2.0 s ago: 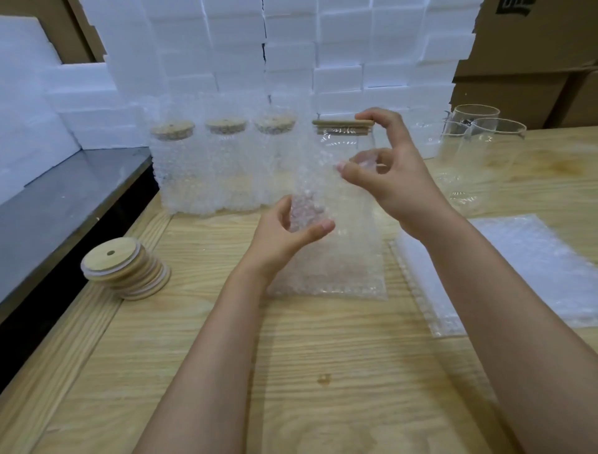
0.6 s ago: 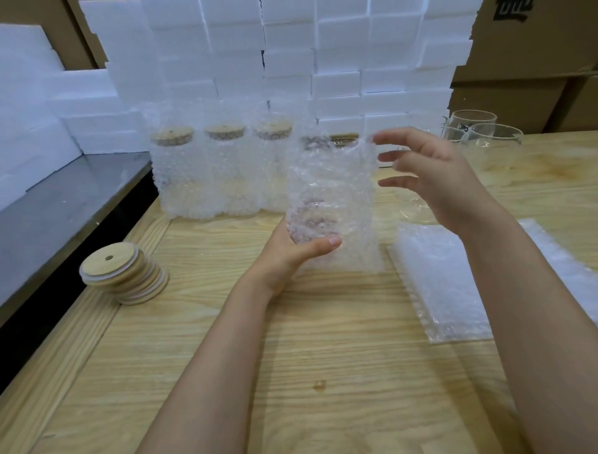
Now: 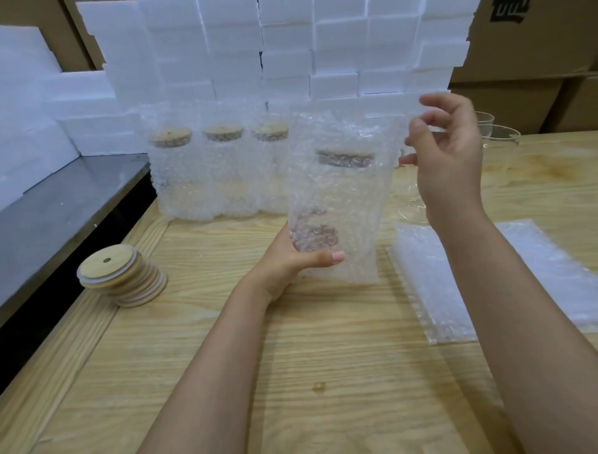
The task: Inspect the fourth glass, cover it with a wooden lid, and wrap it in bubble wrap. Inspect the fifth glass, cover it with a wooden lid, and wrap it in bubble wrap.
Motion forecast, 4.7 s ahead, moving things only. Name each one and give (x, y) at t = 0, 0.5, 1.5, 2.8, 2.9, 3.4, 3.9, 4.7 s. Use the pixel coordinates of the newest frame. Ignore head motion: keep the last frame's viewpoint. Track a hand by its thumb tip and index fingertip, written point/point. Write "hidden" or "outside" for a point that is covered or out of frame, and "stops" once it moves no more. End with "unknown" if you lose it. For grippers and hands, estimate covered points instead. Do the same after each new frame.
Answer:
glass with wooden lid: (338, 206) (325, 189) (294, 204) (331, 176) (329, 172) (318, 164) stops
bubble wrap pouch: (340, 197) (320, 183) (293, 190) (331, 165) (329, 160) (319, 155) stops
clear empty glass: (422, 175) (422, 175) (422, 175) (422, 175) (422, 175) (422, 175) (421, 175) (372, 191)
left hand: (339, 263)/(328, 216) (328, 240)/(320, 215) (332, 230)/(288, 204) (319, 224)/(301, 197) (326, 228)/(311, 202) (327, 231)/(317, 214) (325, 230)/(310, 213) (330, 242)/(285, 190)
right hand: (417, 117)/(422, 98) (323, 219)/(327, 190) (318, 222)/(305, 203) (309, 208)/(359, 173) (309, 200)/(356, 167) (300, 193)/(345, 160) (392, 141)/(435, 108) (356, 187)/(357, 171)

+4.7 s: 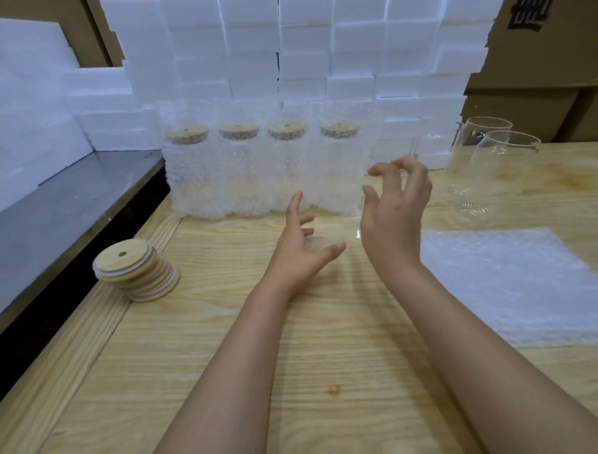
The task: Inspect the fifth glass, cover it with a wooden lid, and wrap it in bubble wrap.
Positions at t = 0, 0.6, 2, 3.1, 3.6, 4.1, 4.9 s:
clear empty glass: (389, 194) (335, 209) (333, 224) (322, 215) (320, 214) (328, 219) (312, 204)
left hand: (344, 244)/(300, 191) (350, 250)/(321, 194) (345, 238)/(322, 187) (339, 236)/(306, 188) (338, 236)/(304, 189) (340, 236)/(311, 187) (344, 237)/(299, 180)
right hand: (374, 189)/(375, 174) (310, 238)/(377, 172) (341, 192)/(358, 203) (322, 247)/(335, 195) (339, 196)/(338, 193) (305, 206)/(345, 186) (323, 246)/(339, 175)

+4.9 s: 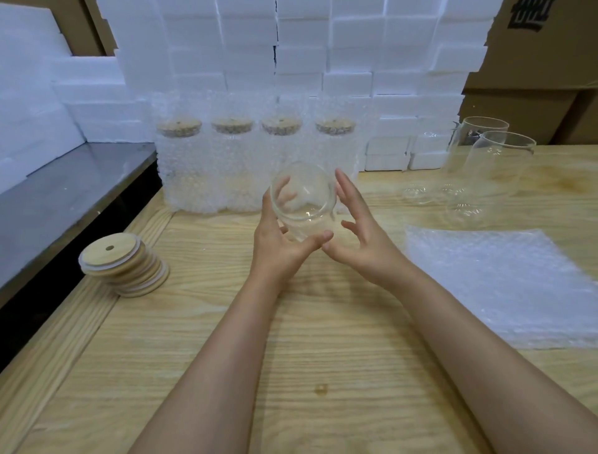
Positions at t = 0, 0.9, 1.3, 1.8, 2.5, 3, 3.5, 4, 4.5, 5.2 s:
clear empty glass: (305, 201) (311, 221) (316, 223) (312, 221) (310, 219) (301, 219) (315, 228) (311, 222) (309, 221) (312, 216)
left hand: (335, 235)/(292, 176) (309, 212)/(285, 186) (312, 207)/(312, 204) (307, 210)/(291, 199) (281, 197)/(306, 204) (274, 194)/(317, 205) (295, 200)/(332, 209) (289, 197)/(316, 201) (290, 194)/(326, 201) (266, 191)/(325, 201)
right hand: (315, 244)/(332, 172) (334, 209)/(325, 193) (356, 207)/(341, 192) (341, 209)/(325, 192) (297, 260)/(315, 191) (321, 224)/(314, 190) (329, 202)/(332, 200) (287, 235)/(313, 190) (332, 188)/(313, 186) (280, 246)/(327, 180)

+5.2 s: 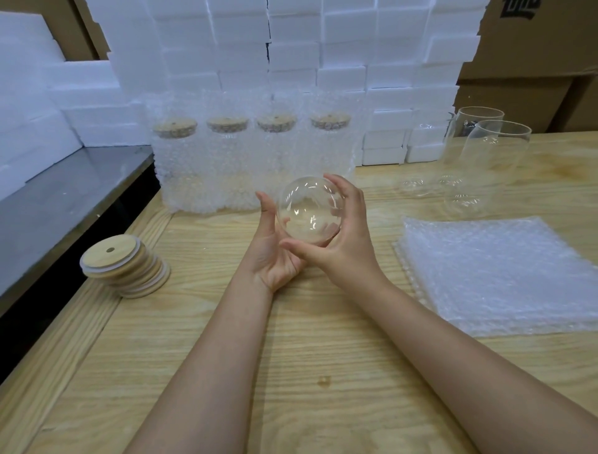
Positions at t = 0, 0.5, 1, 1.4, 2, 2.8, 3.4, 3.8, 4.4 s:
clear empty glass: (310, 211) (308, 212) (310, 199) (314, 197) (312, 198) (321, 204) (323, 196) (321, 195) (328, 190)
left hand: (264, 188)/(323, 196) (279, 183)/(300, 196) (272, 183)/(276, 171) (294, 179)/(326, 183) (295, 191)/(284, 165) (305, 198)/(300, 179) (285, 191)/(305, 187) (292, 192)/(307, 191) (281, 192)/(301, 199)
right hand: (279, 241)/(324, 175) (275, 239)/(334, 206) (302, 220)/(341, 220) (338, 219)/(323, 225) (286, 227)/(336, 201) (339, 197)/(340, 202) (337, 199)/(343, 187) (340, 196)/(343, 181) (341, 197)/(349, 181)

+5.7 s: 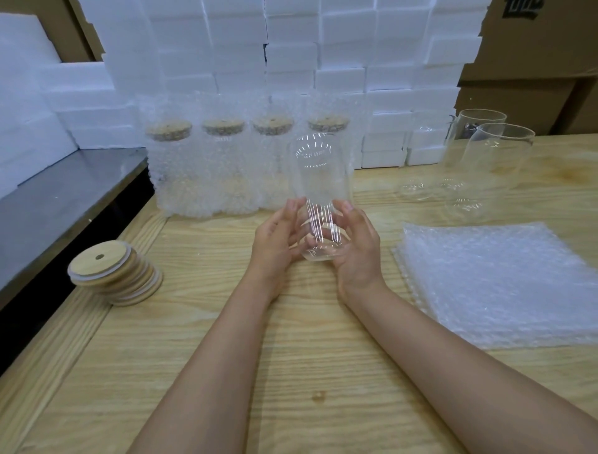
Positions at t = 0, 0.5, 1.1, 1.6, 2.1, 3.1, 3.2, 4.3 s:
clear empty glass: (320, 197) (317, 196) (320, 197) (313, 196) (310, 200) (333, 207) (332, 209) (316, 209)
left hand: (293, 200)/(308, 200) (301, 204)/(299, 199) (297, 193)/(307, 197) (308, 202)/(296, 195) (306, 200)/(300, 191) (335, 238)/(303, 179) (323, 235)/(299, 178) (340, 243)/(294, 187)
right hand: (337, 207)/(328, 206) (321, 204)/(340, 184) (335, 200)/(328, 197) (313, 212)/(325, 196) (315, 217)/(326, 193) (293, 239)/(330, 190) (295, 242)/(330, 188) (288, 241)/(334, 180)

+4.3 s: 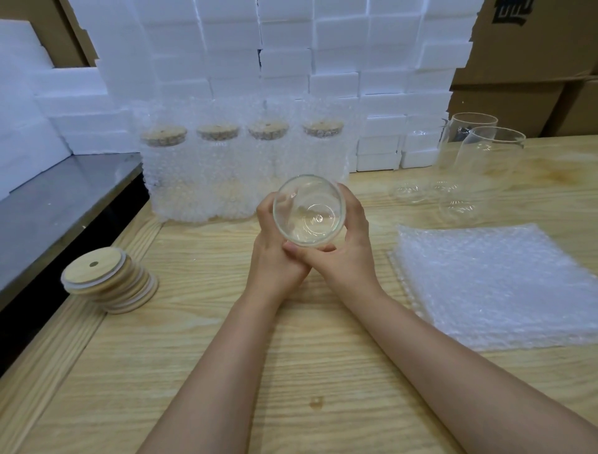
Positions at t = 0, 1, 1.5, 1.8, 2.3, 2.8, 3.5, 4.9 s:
clear empty glass: (311, 213) (321, 210) (317, 222) (327, 212) (308, 211) (312, 221) (323, 206) (325, 224)
left hand: (336, 247)/(289, 192) (333, 245)/(293, 187) (315, 239)/(286, 192) (322, 243)/(295, 188) (331, 247)/(293, 194) (317, 237)/(283, 190) (336, 248)/(298, 198) (137, 270)/(126, 246)
right hand: (284, 245)/(329, 185) (290, 241)/(331, 188) (283, 251)/(326, 188) (291, 243)/(331, 190) (283, 248)/(326, 182) (283, 251)/(324, 184) (302, 230)/(335, 187) (306, 224)/(336, 188)

